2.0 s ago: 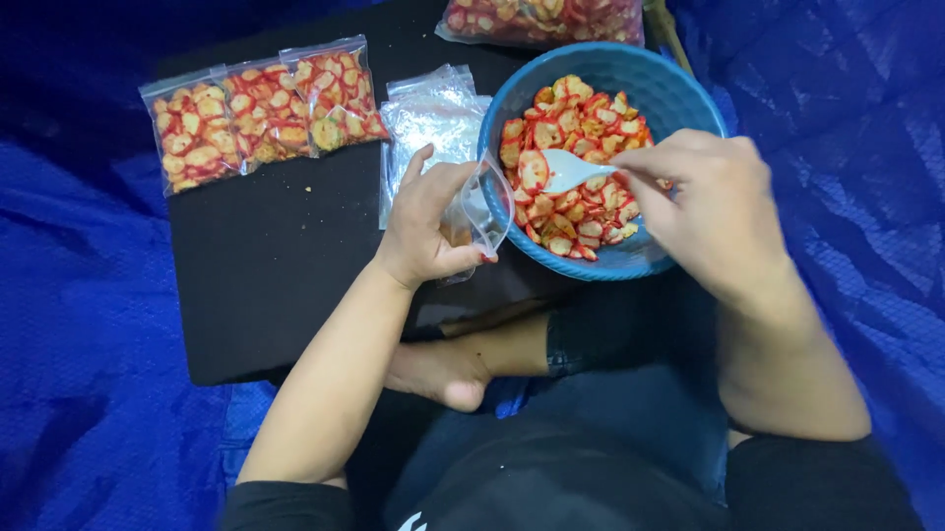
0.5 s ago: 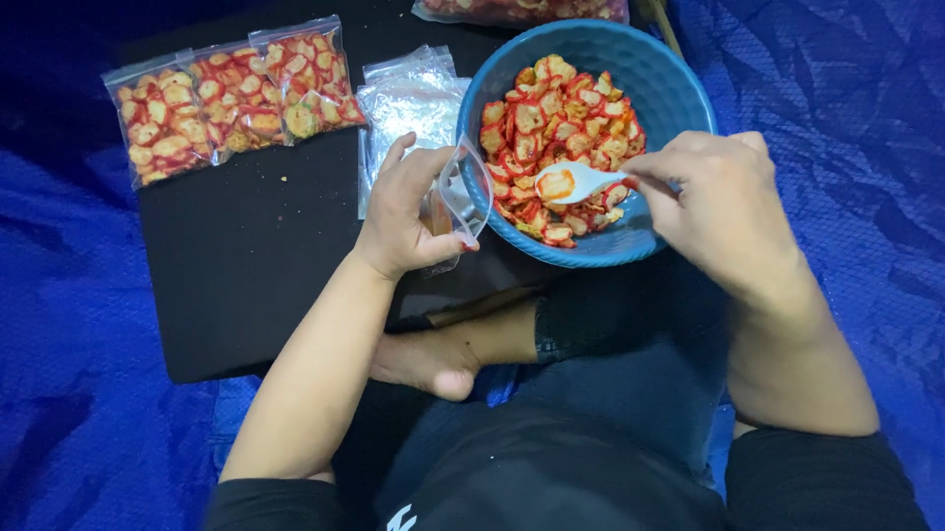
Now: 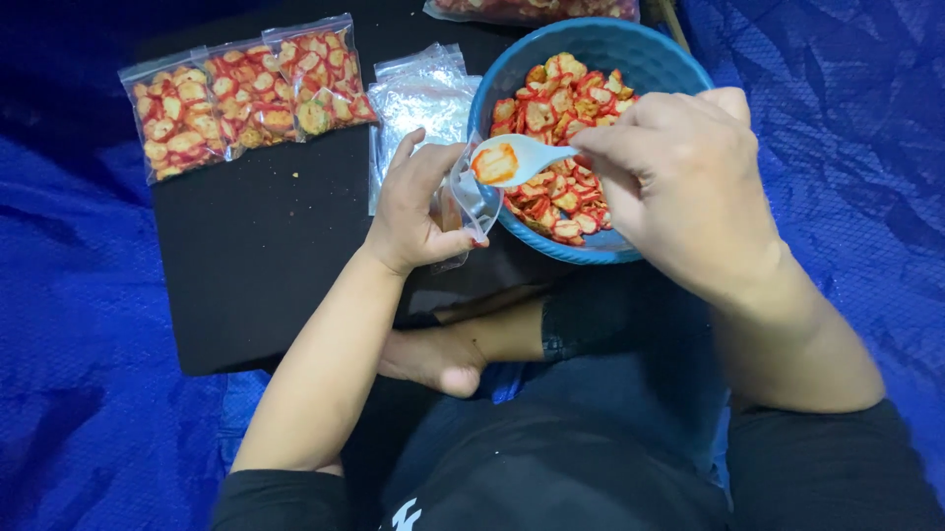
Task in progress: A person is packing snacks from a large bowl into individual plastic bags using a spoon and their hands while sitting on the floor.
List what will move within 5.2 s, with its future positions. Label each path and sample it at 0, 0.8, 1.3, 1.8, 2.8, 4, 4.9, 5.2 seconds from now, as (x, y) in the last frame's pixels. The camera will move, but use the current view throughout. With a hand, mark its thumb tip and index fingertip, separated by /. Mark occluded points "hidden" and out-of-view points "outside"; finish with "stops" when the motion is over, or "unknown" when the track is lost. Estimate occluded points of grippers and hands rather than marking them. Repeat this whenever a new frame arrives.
white plastic spoon: (532, 156) (470, 185) (527, 159) (659, 161) (626, 96) (611, 152) (571, 134) (601, 140)
left hand: (495, 243)/(473, 148) (498, 239)/(477, 150) (491, 234)/(471, 151) stops
right hand: (590, 155)/(584, 145) (500, 201)/(508, 205) (600, 150)/(570, 143) (709, 163)/(704, 166) (686, 99)/(670, 92) (703, 140)/(666, 130) (615, 125)/(587, 128) (660, 133)/(620, 126)

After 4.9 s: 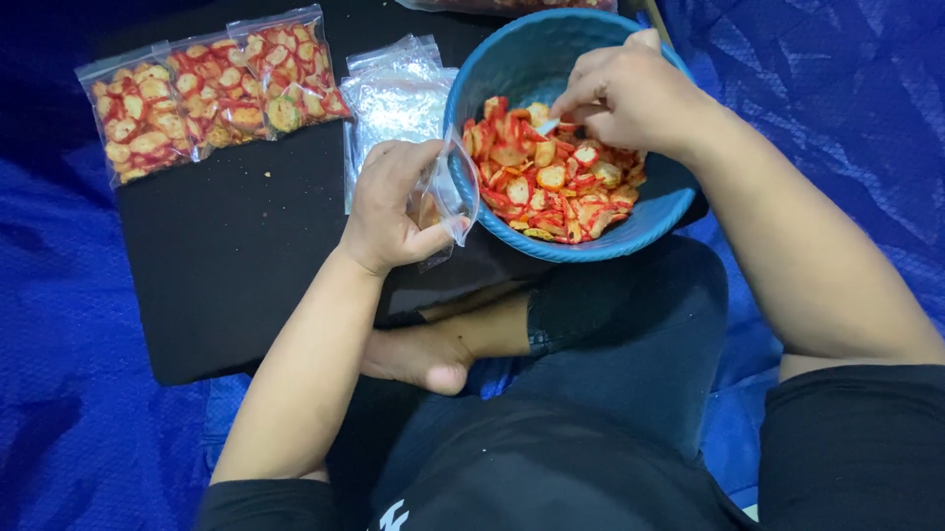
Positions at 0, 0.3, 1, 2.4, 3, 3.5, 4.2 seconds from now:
white plastic spoon: (549, 127) (579, 132) (632, 146) (481, 151) (564, 160) (624, 203) (624, 185)
right hand: (592, 116)/(565, 120) (636, 123)/(596, 117) (705, 136)/(682, 127) (544, 141)/(522, 133) (651, 157)/(616, 143) (701, 210)/(671, 190) (695, 185)/(672, 179)

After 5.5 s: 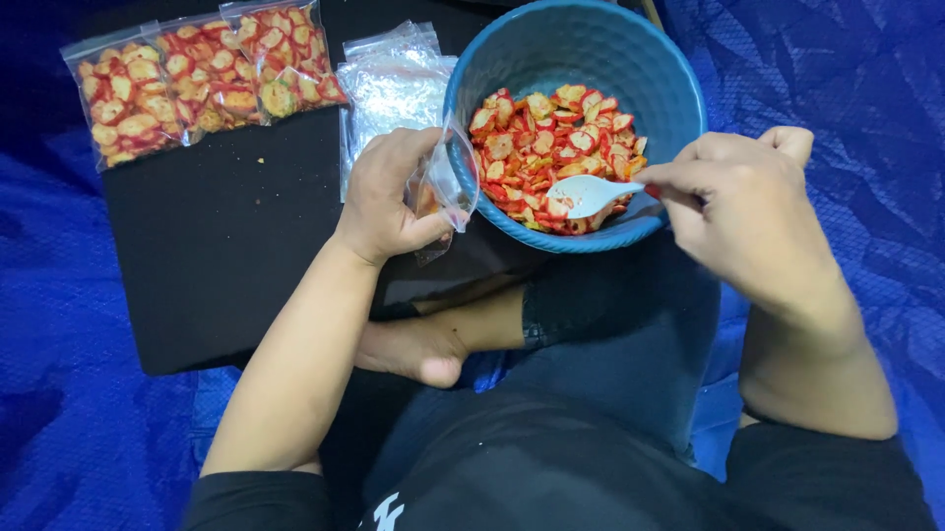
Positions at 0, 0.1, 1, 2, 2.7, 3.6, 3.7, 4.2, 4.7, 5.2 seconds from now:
white plastic spoon: (596, 193) (596, 194) (505, 131) (578, 174) (577, 194) (515, 143) (494, 132) (559, 142) (558, 174) (529, 176)
right hand: (667, 190)/(645, 188) (667, 192)/(644, 185) (572, 135)/(556, 123) (647, 178)/(621, 161) (656, 204)/(621, 180) (600, 140)/(569, 134) (573, 141)/(555, 127) (625, 141)/(612, 123) (619, 167)/(606, 163) (552, 177)/(556, 172)

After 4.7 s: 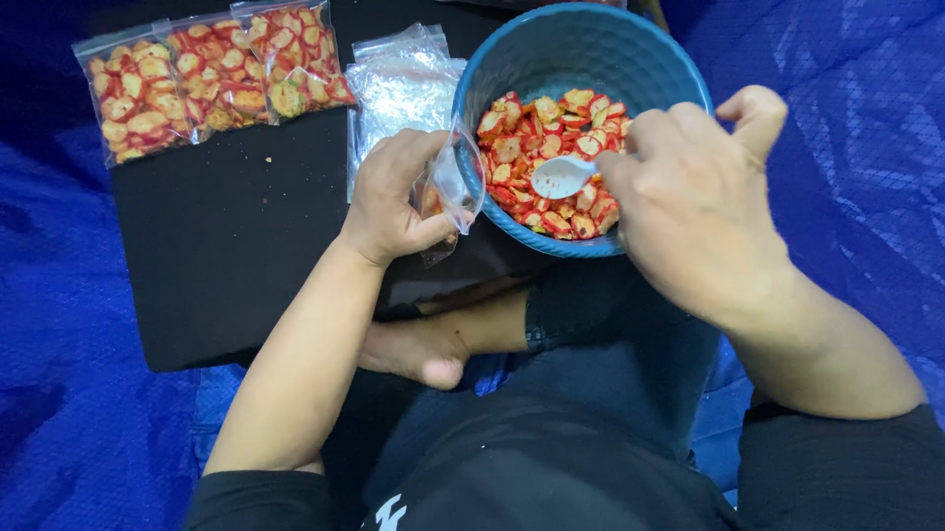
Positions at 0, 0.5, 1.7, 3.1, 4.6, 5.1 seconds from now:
white plastic spoon: (569, 176) (540, 177) (502, 127) (597, 176) (583, 177) (573, 186)
small clear zip bag: (447, 190) (447, 189) (448, 192) (334, 229) (447, 203) (445, 205)
left hand: (467, 213)/(453, 138) (467, 212)/(453, 136) (470, 210)/(446, 134) (292, 222)/(326, 162) (507, 270)/(434, 148) (499, 269)/(437, 155)
right hand: (628, 170)/(617, 166) (563, 178)/(567, 174) (579, 134)/(552, 110) (652, 193)/(642, 177) (640, 167)/(624, 164) (631, 183)/(609, 171)

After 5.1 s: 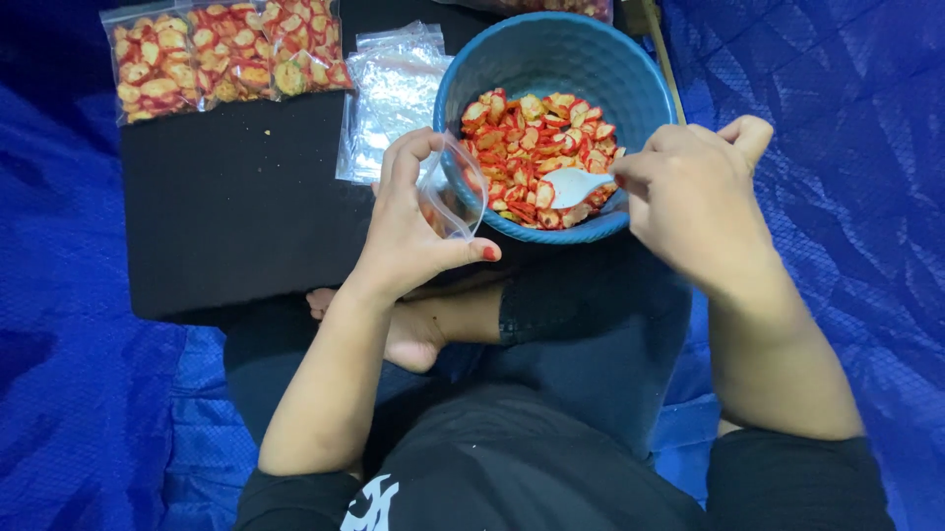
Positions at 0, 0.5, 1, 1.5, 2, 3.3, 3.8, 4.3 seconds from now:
white plastic spoon: (577, 184) (578, 161) (477, 172) (606, 162) (577, 184) (498, 148) (496, 152) (554, 145)
small clear zip bag: (450, 192) (447, 191) (445, 196) (445, 196) (441, 203) (443, 199) (445, 198) (393, 205)
left hand: (499, 259)/(446, 141) (494, 252)/(444, 139) (492, 250)/(442, 140) (494, 253)/(445, 141) (475, 282)/(450, 142) (482, 252)/(451, 142) (485, 246)/(450, 139) (382, 223)/(395, 129)
right hand: (634, 185)/(614, 172) (642, 156)/(633, 151) (526, 148)/(513, 142) (673, 163)/(649, 148) (631, 171)/(615, 167) (573, 139)/(553, 132) (569, 138)/(552, 135) (627, 146)/(611, 133)

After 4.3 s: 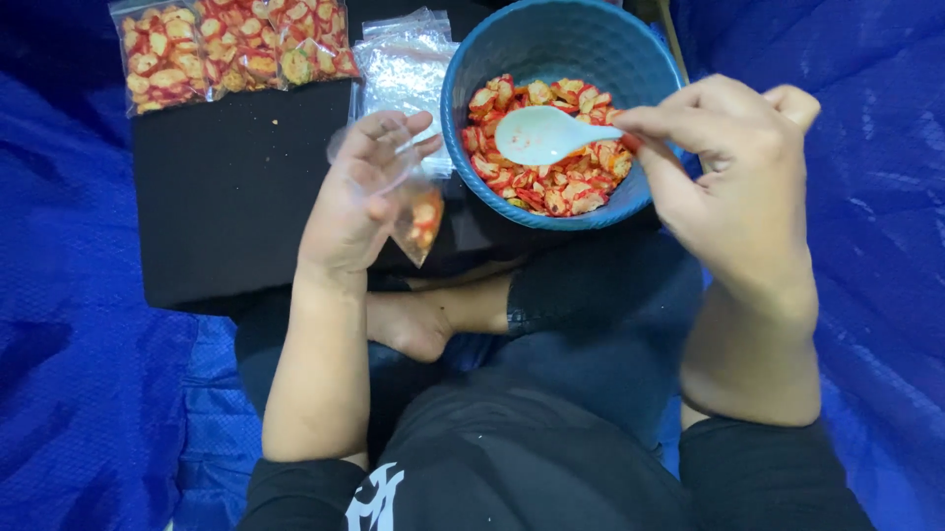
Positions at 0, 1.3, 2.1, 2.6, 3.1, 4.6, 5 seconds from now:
white plastic spoon: (561, 136) (559, 159) (558, 149) (479, 151) (435, 179) (571, 163) (576, 154)
small clear zip bag: (399, 195) (432, 187) (432, 184) (434, 188) (439, 204) (434, 191) (431, 189)
left hand: (387, 212)/(401, 118) (469, 251)/(436, 130) (470, 245)/(431, 124) (476, 245)/(436, 128) (483, 255)/(461, 151) (486, 264)/(449, 146) (482, 256)/(440, 139)
right hand: (635, 137)/(620, 124) (606, 146)/(594, 145) (612, 150)/(603, 143) (548, 148)/(524, 127) (456, 204)/(466, 177) (639, 157)/(616, 161) (642, 150)/(624, 151)

